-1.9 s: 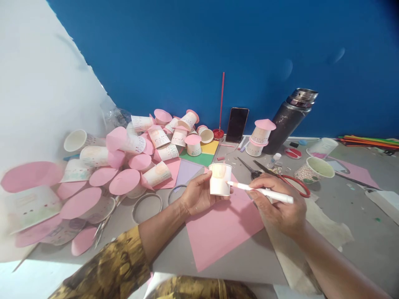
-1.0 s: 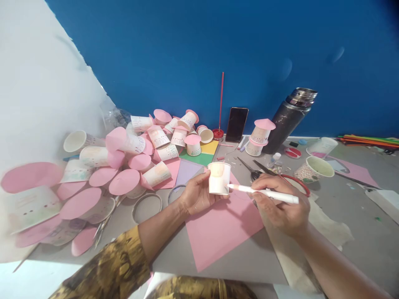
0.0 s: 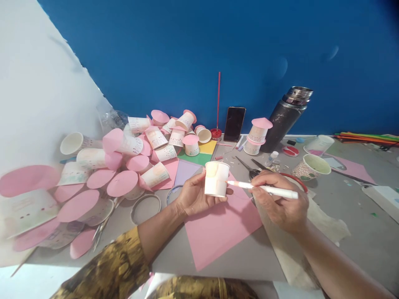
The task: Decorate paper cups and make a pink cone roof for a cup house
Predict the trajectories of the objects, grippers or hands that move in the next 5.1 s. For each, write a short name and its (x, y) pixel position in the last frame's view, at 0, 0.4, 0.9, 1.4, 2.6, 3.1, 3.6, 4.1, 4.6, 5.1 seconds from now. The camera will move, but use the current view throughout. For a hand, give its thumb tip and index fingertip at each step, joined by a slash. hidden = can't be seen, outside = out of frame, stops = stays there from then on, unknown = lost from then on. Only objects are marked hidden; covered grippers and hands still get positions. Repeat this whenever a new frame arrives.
white paper cup with pastel drawings: (216, 179) (216, 179) (218, 179) (217, 179) (219, 181) (219, 181) (220, 181) (219, 180) (223, 187) (226, 187)
white marker with peach tip: (263, 189) (262, 194) (262, 197) (262, 197) (262, 197) (267, 194) (265, 194) (262, 198) (263, 174) (251, 176)
left hand: (210, 172)/(228, 173) (210, 172)/(227, 173) (210, 172)/(226, 174) (211, 172)/(226, 173) (211, 172)/(227, 175) (212, 173)/(228, 177) (212, 174)/(228, 177) (211, 172)/(227, 175) (219, 175)/(230, 177) (232, 200)/(226, 173)
right hand: (254, 186)/(253, 187) (252, 192)/(251, 193) (253, 197)/(251, 197) (251, 196)/(250, 197) (251, 197)/(251, 197) (256, 192)/(257, 196) (253, 194)/(252, 193) (253, 196)/(252, 200) (256, 177)/(252, 169) (238, 182)/(237, 177)

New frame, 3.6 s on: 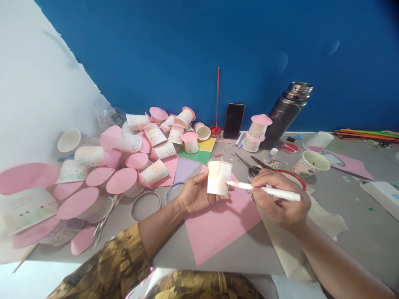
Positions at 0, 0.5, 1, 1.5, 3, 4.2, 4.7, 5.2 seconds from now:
white paper cup with pastel drawings: (219, 178) (218, 177) (223, 184) (225, 184) (232, 167) (214, 155) (216, 156) (208, 152)
white marker with peach tip: (264, 190) (261, 194) (262, 170) (250, 173) hidden (228, 183) stops
white marker with purple end: hidden hidden hidden hidden hidden (270, 189) (266, 183) (249, 169)
left hand: (211, 171)/(227, 174) (210, 169)/(226, 172) (218, 172)/(229, 174) (231, 196)/(225, 170) (234, 191)/(235, 191) (210, 167)/(212, 162) (211, 167)/(212, 161) (204, 163)/(206, 161)
right hand: (252, 190)/(251, 189) (252, 192)/(251, 196) (255, 173)/(251, 165) (237, 179)/(236, 174) (234, 176)/(237, 177) (288, 152)/(283, 156) (270, 185)/(271, 187) (258, 185)/(234, 158)

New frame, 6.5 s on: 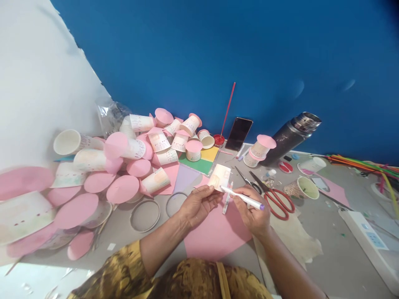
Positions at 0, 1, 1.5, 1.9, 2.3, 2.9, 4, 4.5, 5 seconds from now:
white paper cup with pastel drawings: (219, 178) (220, 178) (220, 178) (227, 188) (229, 193) (223, 176) (222, 177) stops
white marker with purple end: (243, 198) (248, 200) (252, 198) (259, 185) (252, 185) (265, 191) (243, 205) (247, 201) (248, 204)
left hand: (215, 187)/(217, 188) (210, 186)/(212, 185) (209, 186)/(210, 185) (214, 190)/(215, 191) (216, 191)/(217, 192) (205, 180)/(216, 175) (204, 181)/(213, 179) (202, 181)/(214, 178) (199, 181)/(212, 177)
right hand: (235, 196)/(233, 195) (239, 197)/(238, 196) (244, 196)/(241, 195) (252, 185)/(251, 175) (243, 185)/(243, 177) (258, 190)/(253, 179) (235, 200)/(234, 198) (237, 198)/(237, 196) (241, 199)/(238, 198)

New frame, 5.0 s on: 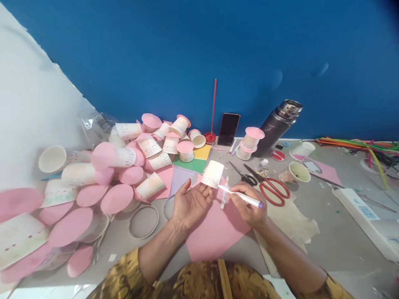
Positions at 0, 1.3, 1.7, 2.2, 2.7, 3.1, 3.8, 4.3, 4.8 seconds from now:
white paper cup with pastel drawings: (213, 174) (216, 173) (216, 174) (215, 174) (214, 174) (213, 174) (210, 177) (222, 193) (215, 176)
white marker with purple end: (241, 196) (237, 196) (236, 196) (238, 195) (237, 199) (240, 197) (245, 196) (242, 181) (254, 187)
left hand: (193, 180)/(206, 175) (199, 181)/(210, 173) (199, 181)/(211, 173) (198, 180)/(210, 174) (196, 180)/(209, 176) (194, 181)/(207, 177) (192, 181)/(206, 178) (204, 183)/(222, 187) (198, 181)/(210, 174)
right hand: (234, 192)/(231, 191) (230, 195)/(226, 191) (227, 196)/(224, 191) (229, 194)/(226, 191) (230, 196)/(226, 192) (232, 195)/(229, 192) (238, 194)/(233, 191) (233, 183)/(233, 173) (244, 186)/(241, 176)

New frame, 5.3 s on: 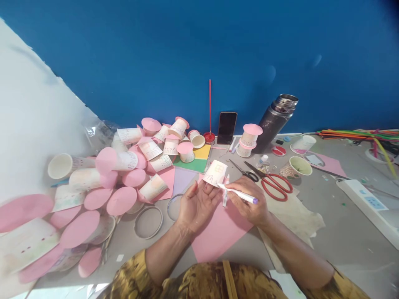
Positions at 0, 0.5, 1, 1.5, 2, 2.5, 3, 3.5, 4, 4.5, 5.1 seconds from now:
white paper cup with pastel drawings: (215, 174) (217, 174) (217, 176) (211, 174) (208, 183) (212, 185) (224, 184) (225, 185) (223, 182) (211, 175) (209, 172)
white marker with purple end: (239, 194) (237, 194) (250, 184) (242, 173) (237, 184) (236, 179) (243, 175) (244, 175) (249, 169) (237, 176) (237, 184)
left hand: (199, 180)/(210, 174) (201, 181)/(211, 175) (202, 181)/(212, 174) (192, 176)/(205, 172) (193, 177)/(199, 179) (206, 184)/(205, 188) (215, 189)/(219, 188) (209, 184)/(218, 186) (203, 184)/(207, 183) (200, 180)/(201, 178) (204, 183)/(204, 180)
right hand: (229, 191)/(224, 189) (229, 192)/(224, 189) (241, 184)/(236, 178) (246, 184)/(235, 168) (244, 191)/(233, 183) (237, 184)/(231, 175) (238, 178)/(234, 170) (237, 183)/(236, 170) (244, 177)/(241, 165) (230, 185)/(231, 178) (235, 186)/(232, 186)

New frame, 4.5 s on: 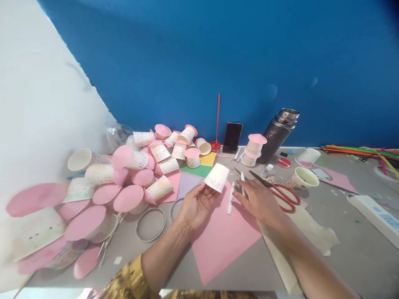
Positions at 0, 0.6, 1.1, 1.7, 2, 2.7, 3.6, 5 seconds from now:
white marker with peach tip: (231, 199) (231, 199) (231, 199) (231, 199) (231, 199) (231, 199) (227, 199) (260, 178)
white marker with purple end: (243, 182) (242, 191) (241, 193) (248, 185) (242, 188) hidden hidden (238, 197)
left hand: (206, 183)/(207, 180) (211, 184)/(211, 181) (215, 186)/(213, 183) (216, 188)/(213, 182) (214, 186)/(211, 182) (213, 185)/(211, 181) (209, 185)/(207, 182) (225, 199)/(222, 201)
right hand: (236, 191)/(237, 185) (241, 193)/(238, 193) (241, 195)/(236, 194) (244, 187)/(241, 183) (247, 196)/(236, 187) (237, 197)/(231, 199) (228, 198)/(228, 201) (256, 173)/(253, 163)

